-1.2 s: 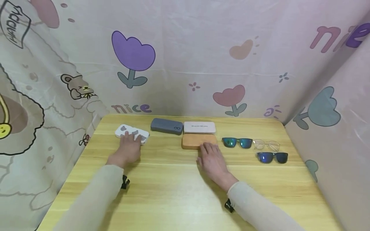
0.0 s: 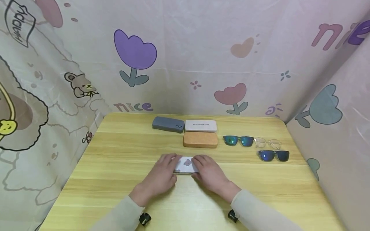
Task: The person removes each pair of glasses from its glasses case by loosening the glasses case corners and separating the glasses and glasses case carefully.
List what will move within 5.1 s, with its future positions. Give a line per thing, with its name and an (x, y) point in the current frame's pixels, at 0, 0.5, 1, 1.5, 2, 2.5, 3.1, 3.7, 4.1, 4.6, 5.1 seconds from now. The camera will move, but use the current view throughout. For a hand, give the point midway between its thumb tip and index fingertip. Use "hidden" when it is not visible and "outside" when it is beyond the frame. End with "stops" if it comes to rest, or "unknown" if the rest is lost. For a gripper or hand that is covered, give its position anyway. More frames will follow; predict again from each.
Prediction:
white glasses case with bear pattern: (186, 165) (187, 172) (188, 172) (188, 172) (188, 171) (188, 171) (188, 171) (188, 171) (188, 171) (189, 169) (189, 168)
left hand: (174, 168) (170, 175) stops
right hand: (188, 168) (194, 175) (194, 176) (193, 176) (194, 176) (194, 175) (194, 175) (194, 173) (194, 171) (195, 161) (196, 161)

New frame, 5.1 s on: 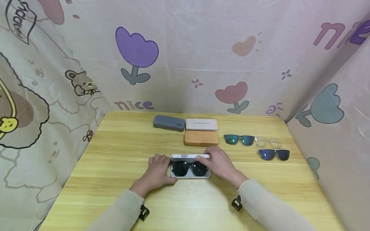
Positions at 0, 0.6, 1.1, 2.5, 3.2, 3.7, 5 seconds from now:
black sunglasses with dark lenses: (190, 168) (190, 168) (190, 168) (190, 169) (207, 170) (229, 162) (242, 153)
right hand: (197, 159) (200, 164) (189, 166) (189, 170) (209, 173) (229, 164) (241, 152)

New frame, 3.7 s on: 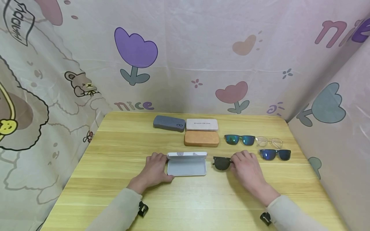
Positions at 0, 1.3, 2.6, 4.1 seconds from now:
black sunglasses with dark lenses: (230, 163) (242, 153) stops
right hand: (230, 164) (242, 152) (192, 158) unknown

